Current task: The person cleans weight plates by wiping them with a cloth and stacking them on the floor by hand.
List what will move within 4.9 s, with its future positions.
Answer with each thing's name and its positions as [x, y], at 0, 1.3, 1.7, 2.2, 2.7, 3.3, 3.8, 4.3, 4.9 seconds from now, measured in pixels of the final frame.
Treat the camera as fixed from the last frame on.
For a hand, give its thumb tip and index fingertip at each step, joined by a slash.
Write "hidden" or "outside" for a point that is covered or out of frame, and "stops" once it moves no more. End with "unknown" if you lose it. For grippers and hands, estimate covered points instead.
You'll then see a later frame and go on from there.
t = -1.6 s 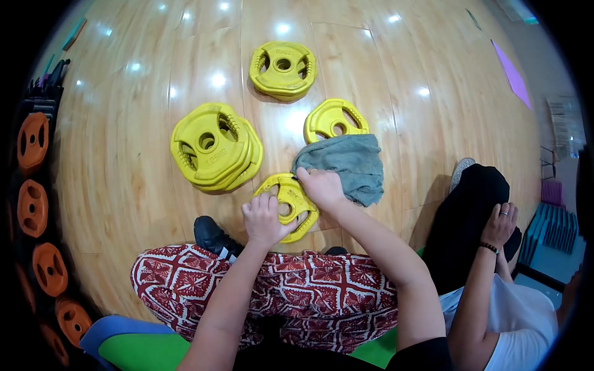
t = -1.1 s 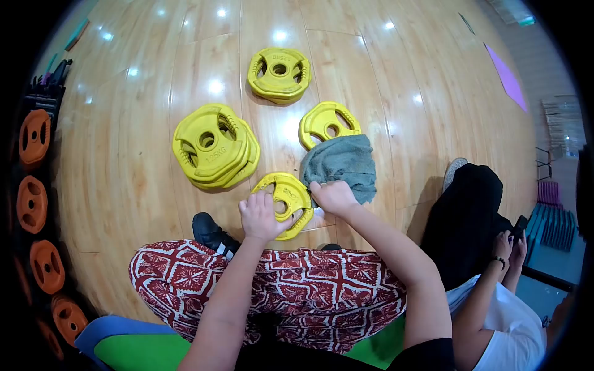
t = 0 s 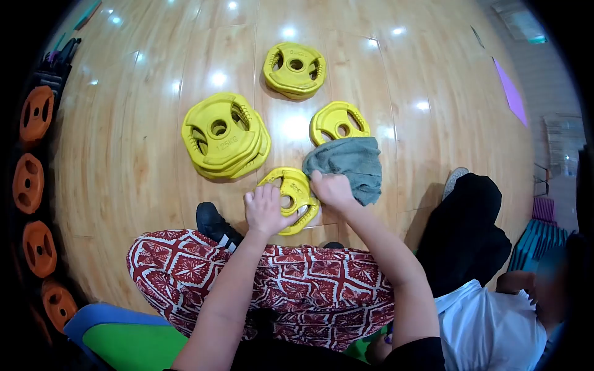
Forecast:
yellow weight plate: [286, 201] [287, 202] [286, 201] [286, 202] [286, 201] [289, 202] [285, 195] [281, 197] [276, 193]
left hand: [299, 211]/[276, 187] [297, 213]/[276, 189] [294, 212]/[277, 189] [297, 213]/[276, 190] [295, 214]/[276, 191] [303, 211]/[281, 185] [283, 199]/[290, 188] [282, 200]/[293, 191] [287, 199]/[277, 172]
right hand: [314, 182]/[319, 183] [324, 181]/[325, 184] [324, 194]/[326, 197] [317, 176]/[320, 182] [321, 192]/[323, 195] [337, 168]/[334, 175] [343, 169]/[337, 174] [322, 178]/[324, 181] [307, 180]/[309, 182]

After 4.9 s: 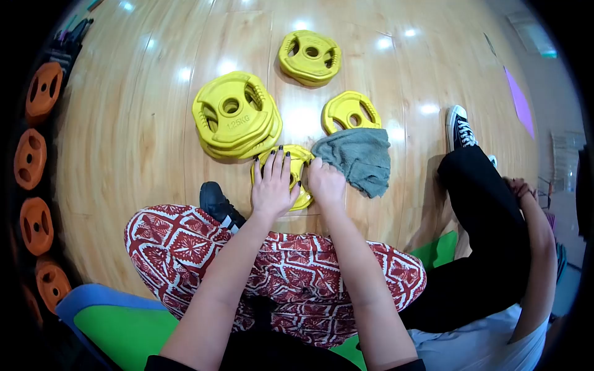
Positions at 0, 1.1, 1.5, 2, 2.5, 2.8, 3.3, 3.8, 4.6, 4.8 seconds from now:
left hand: [295, 184]/[287, 156] [292, 183]/[284, 156] [291, 183]/[284, 155] [294, 202]/[282, 176] [287, 211]/[273, 182] [288, 195]/[265, 190] [289, 180]/[270, 180] [282, 179]/[268, 180] [286, 178]/[271, 181] [291, 180]/[271, 181]
right hand: [316, 166]/[318, 169] [313, 169]/[316, 170] [314, 158]/[317, 160] [317, 194]/[317, 193] [317, 159]/[325, 164] [329, 155]/[333, 161] [310, 179]/[313, 178] [295, 172]/[299, 169] [319, 157]/[321, 160] [369, 155]/[364, 160]

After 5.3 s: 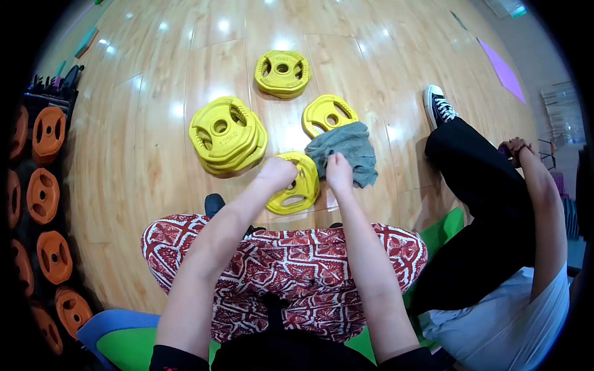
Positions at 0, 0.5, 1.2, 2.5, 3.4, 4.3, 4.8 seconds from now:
gray-green cloth: [347, 148] [341, 154] [338, 154] stops
yellow weight plate: [289, 183] [276, 183] stops
left hand: [290, 185]/[283, 177] [276, 181]/[272, 171] [276, 197]/[277, 169] stops
right hand: [332, 153]/[332, 159] [294, 182]/[296, 184] [305, 169]/[311, 169] [293, 171]/[295, 166] [289, 163]/[297, 158] [294, 166]/[302, 159] [300, 188]/[311, 180]

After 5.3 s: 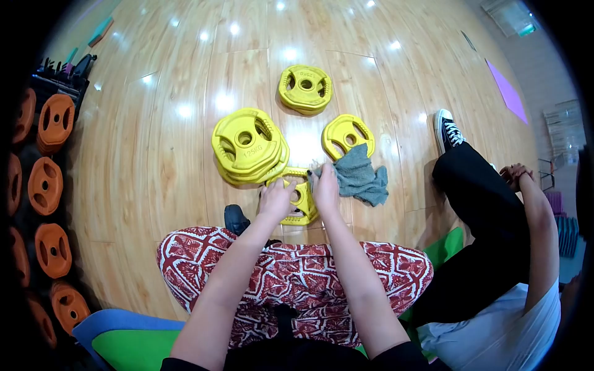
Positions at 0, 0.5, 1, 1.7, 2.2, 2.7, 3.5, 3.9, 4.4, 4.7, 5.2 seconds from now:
gray-green cloth: [357, 175] [355, 175] [355, 177] [351, 179] [332, 176] [372, 105] [319, 168] [319, 164] [324, 169] stops
yellow weight plate: [293, 196] [294, 196] [294, 196] [295, 195] [295, 204] [295, 196] [291, 208] [292, 200] [289, 203] stops
left hand: [294, 210]/[295, 183] [294, 209]/[295, 184] [295, 208]/[294, 183] [293, 212]/[295, 182] [296, 183]/[296, 168] [292, 184]/[290, 171] [285, 200]/[288, 185] [282, 204]/[287, 186] [284, 207]/[291, 185] stops
right hand: [314, 174]/[322, 170] [316, 185]/[326, 182] [314, 194]/[321, 187] [315, 203]/[317, 193] [335, 176]/[337, 174] [352, 133]/[359, 133] [308, 193]/[322, 179] [319, 175]/[324, 177] [305, 202]/[325, 178] [308, 191]/[324, 177] [310, 190]/[323, 180]

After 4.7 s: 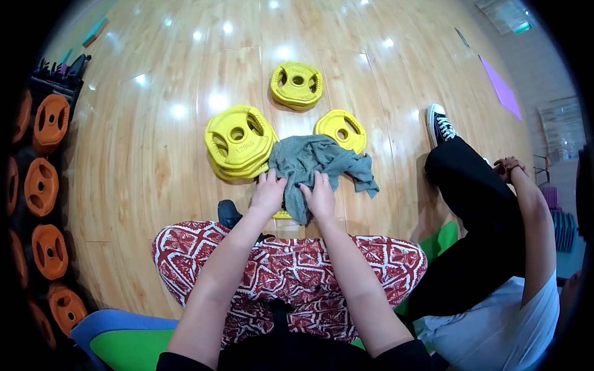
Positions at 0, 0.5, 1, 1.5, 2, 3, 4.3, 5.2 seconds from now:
gray-green cloth: [316, 161] [315, 161] [317, 161] [318, 162] [316, 160] [331, 161] [334, 158] [328, 165]
yellow weight plate: [282, 200] [284, 200] [284, 198] [285, 198] [283, 197] [286, 190] stops
right hand: [301, 185]/[316, 171] [302, 185]/[315, 174] [302, 182]/[314, 176] [302, 188]/[318, 172] [303, 179]/[315, 176] [300, 181]/[308, 175] [307, 164]/[316, 162] [300, 180]/[315, 169]

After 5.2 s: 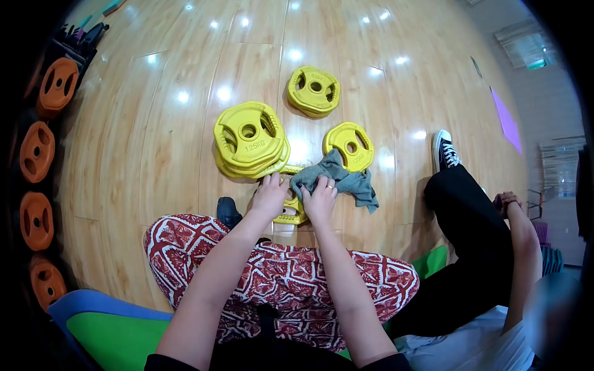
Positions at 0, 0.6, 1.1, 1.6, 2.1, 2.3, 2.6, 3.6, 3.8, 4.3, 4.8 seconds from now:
right hand: [304, 188]/[320, 179] [303, 181]/[323, 176] [304, 193]/[322, 178] [308, 181]/[319, 176] [304, 200]/[323, 189] [305, 196]/[320, 188] [305, 179]/[313, 175] [310, 182]/[321, 182] [317, 164]/[325, 170] [314, 202]/[318, 201] [312, 195]/[317, 194]

